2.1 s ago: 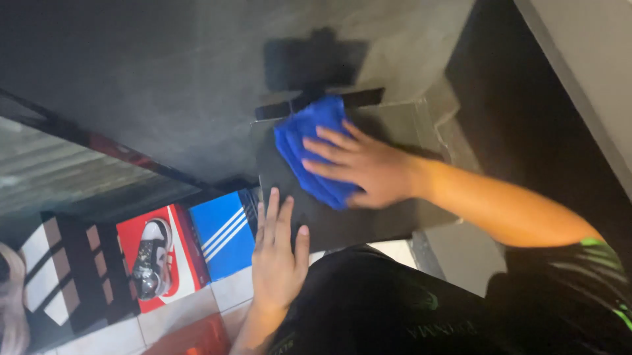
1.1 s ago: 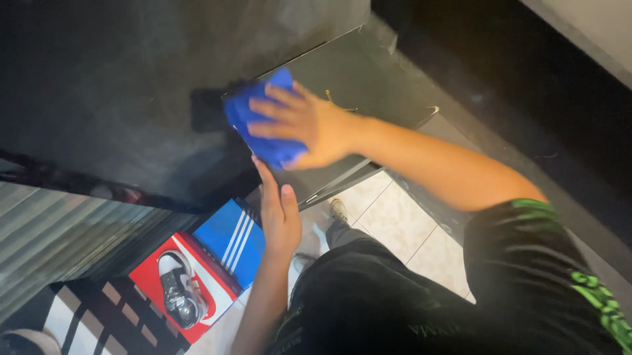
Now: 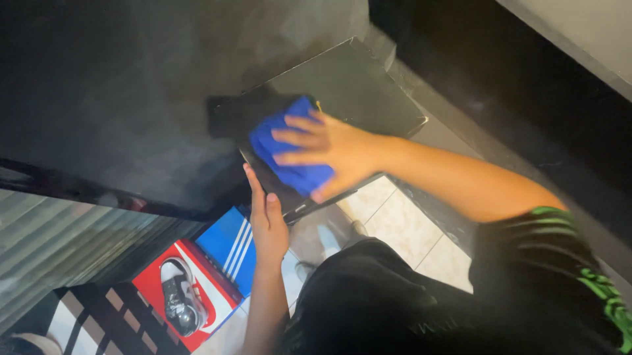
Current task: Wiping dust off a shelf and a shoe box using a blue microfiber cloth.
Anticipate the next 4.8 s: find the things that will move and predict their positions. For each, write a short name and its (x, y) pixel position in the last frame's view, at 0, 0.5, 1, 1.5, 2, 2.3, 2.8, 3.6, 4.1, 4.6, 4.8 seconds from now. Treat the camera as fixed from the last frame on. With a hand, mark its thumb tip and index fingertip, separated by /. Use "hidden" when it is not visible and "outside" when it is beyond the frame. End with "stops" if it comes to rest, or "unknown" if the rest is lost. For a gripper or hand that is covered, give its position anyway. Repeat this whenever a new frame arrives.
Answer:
blue microfiber cloth: (291, 146) (326, 146) (338, 103) (302, 93) (289, 86) (272, 175) (322, 140) (435, 100) (392, 65) (388, 81) (376, 62)
black shoe box with gold Jordan logo: (322, 126) (323, 136) (325, 138) (328, 141) (334, 136) (334, 125) (335, 133) (347, 141) stops
left hand: (269, 196)/(247, 169) (259, 197)/(255, 171) (256, 196)/(261, 176) (274, 198)/(256, 172) (293, 200)/(265, 172) (293, 203)/(282, 187) (288, 198)/(262, 172) (326, 176)/(289, 164) (331, 176)/(297, 167) stops
right hand: (318, 201)/(280, 159) (353, 185)/(316, 154) (357, 145)/(330, 116) (309, 138)/(287, 101) (300, 127)/(271, 93) (304, 214)/(263, 191) (334, 181)/(311, 144) (452, 106)/(436, 99) (391, 83)/(383, 76) (397, 104)/(386, 95) (386, 78)/(374, 75)

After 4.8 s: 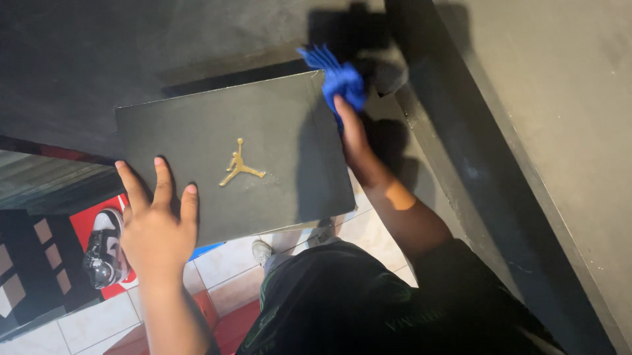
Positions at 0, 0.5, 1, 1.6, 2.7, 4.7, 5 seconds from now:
blue microfiber cloth: (340, 84) (364, 124) (381, 190) (360, 121) (360, 136) (174, 242) (186, 224)
black shoe box with gold Jordan logo: (238, 161) (241, 161) (243, 161) (244, 161) (240, 163) (191, 219) (272, 174)
left hand: (192, 189)/(162, 161) (194, 188)/(166, 159) (197, 188)/(166, 160) (195, 185)/(167, 158) (194, 191)/(168, 164) (149, 233)/(166, 203) (191, 255)/(155, 212)
right hand: (340, 106)/(335, 97) (353, 164)/(358, 142) (376, 202)/(388, 173) (354, 148)/(352, 130) (354, 161)/(348, 144) (194, 320)/(180, 241) (262, 190)/(277, 139)

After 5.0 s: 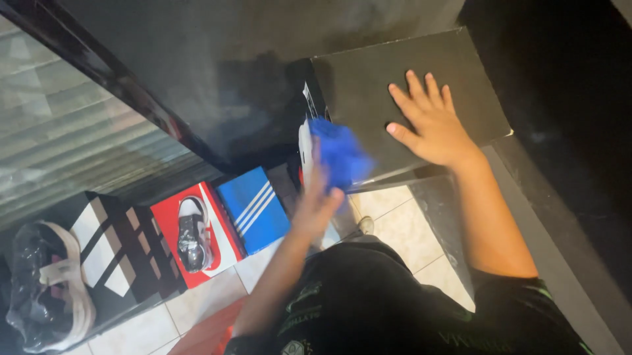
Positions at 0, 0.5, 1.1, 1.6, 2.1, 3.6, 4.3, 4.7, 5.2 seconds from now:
blue microfiber cloth: (339, 153) (326, 109) (323, 115) (317, 81) (315, 106) (308, 122) (308, 149) (299, 87) (329, 185)
left hand: (340, 181)/(313, 144) (339, 134)/(314, 107) (336, 139)/(309, 122) (332, 102)/(308, 80) (329, 123)/(302, 102) (321, 142)/(301, 121) (327, 170)/(300, 146) (314, 101)/(289, 85) (339, 200)/(315, 175)
right hand: (391, 127)/(397, 86) (386, 129)/(391, 89) (387, 126)/(393, 87) (389, 130)/(396, 90) (387, 134)/(395, 92) (384, 130)/(391, 90) (377, 128)/(382, 90) (378, 126)/(385, 90) (378, 121)/(383, 86)

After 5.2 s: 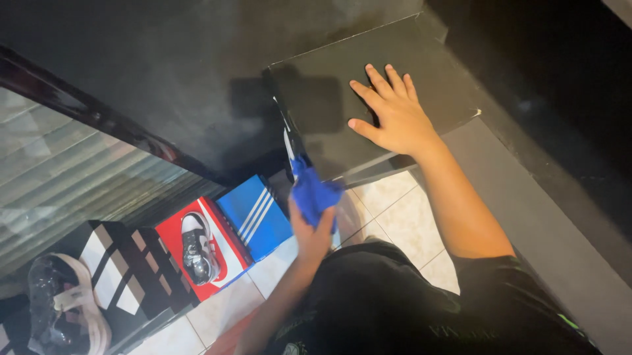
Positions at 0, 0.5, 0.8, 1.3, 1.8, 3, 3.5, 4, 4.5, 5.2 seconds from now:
blue microfiber cloth: (315, 194) (321, 206) (352, 191) (377, 152) (394, 110) (405, 111) (362, 131) (300, 146) (276, 153) (325, 125)
black shoe box with gold Jordan logo: (370, 101) (342, 99) (342, 99) (290, 76) (313, 59) (315, 59) (317, 62) (315, 61) (316, 61) (316, 53)
left hand: (328, 209)/(300, 186) (317, 237)/(303, 203) (310, 186)/(313, 165) (265, 98)/(267, 68) (291, 90)/(312, 74) (294, 92)/(314, 80) (297, 94)/(317, 80) (297, 90)/(316, 76) (296, 94)/(315, 79) (295, 88)/(312, 73)
right hand: (351, 123)/(351, 85) (392, 211)/(352, 144) (372, 188)/(366, 170) (350, 177)/(379, 175) (380, 114)/(408, 114) (402, 111)/(423, 108) (339, 137)/(368, 141) (283, 143)/(324, 149) (259, 147)/(310, 158) (319, 105)/(357, 112)

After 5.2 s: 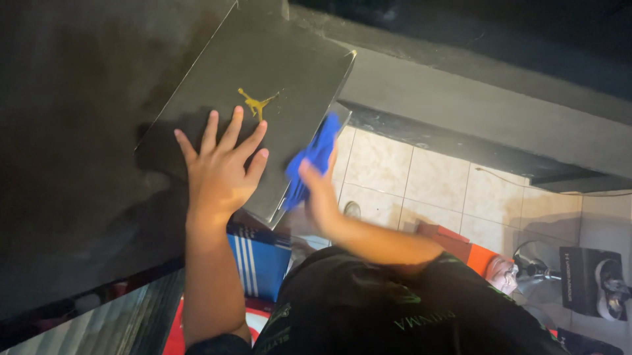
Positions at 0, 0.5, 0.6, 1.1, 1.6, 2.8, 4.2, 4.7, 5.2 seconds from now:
blue microfiber cloth: (312, 162) (306, 171) (311, 165) (308, 157) (382, 154) (399, 145) (80, 303) (12, 312) (22, 259)
black shoe box with gold Jordan logo: (252, 108) (252, 105) (253, 106) (242, 111) (242, 137) (289, 219) (158, 309) (157, 305) (160, 309)
left hand: (264, 153)/(265, 128) (264, 153)/(266, 127) (263, 151)/(265, 124) (258, 148)/(257, 123) (253, 176)/(249, 150) (264, 326)/(247, 297) outside outside outside
right hand: (297, 154)/(325, 126) (295, 174)/(329, 142) (294, 168)/(326, 144) (303, 161)/(322, 138) (371, 174)/(381, 139) (417, 119)/(386, 99) (132, 301)/(50, 352) (67, 333)/outside (58, 276)/outside

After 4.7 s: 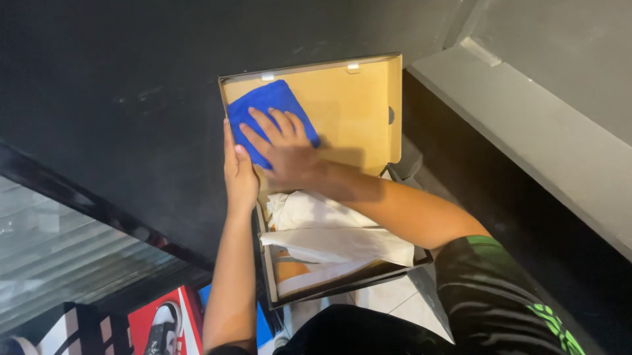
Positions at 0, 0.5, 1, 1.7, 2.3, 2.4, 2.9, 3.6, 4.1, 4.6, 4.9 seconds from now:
blue microfiber cloth: (271, 122) (309, 102) (347, 93) (316, 95) (327, 94) (283, 110) (326, 113) (301, 134) (353, 137) (259, 113) (314, 96)
black shoe box with gold Jordan logo: (324, 185) (325, 188) (326, 186) (332, 180) (319, 182) (319, 182) (318, 192) (309, 188) (310, 189) (306, 181) (307, 180)
left hand: (236, 146)/(225, 119) (241, 145)/(229, 117) (240, 142)/(228, 114) (246, 140)/(236, 114) (231, 140)/(219, 113) (231, 140)/(220, 113) (230, 148)/(218, 120) (226, 147)/(214, 121) (219, 146)/(212, 119) (220, 146)/(212, 121) (215, 149)/(206, 123)
right hand: (260, 161)/(244, 123) (297, 127)/(288, 96) (327, 124)/(336, 83) (299, 119)/(303, 86) (305, 125)/(317, 82) (281, 148)/(274, 104) (308, 147)/(309, 106) (297, 172)/(288, 137) (331, 165)/(354, 124) (260, 155)/(252, 103) (294, 129)/(308, 82)

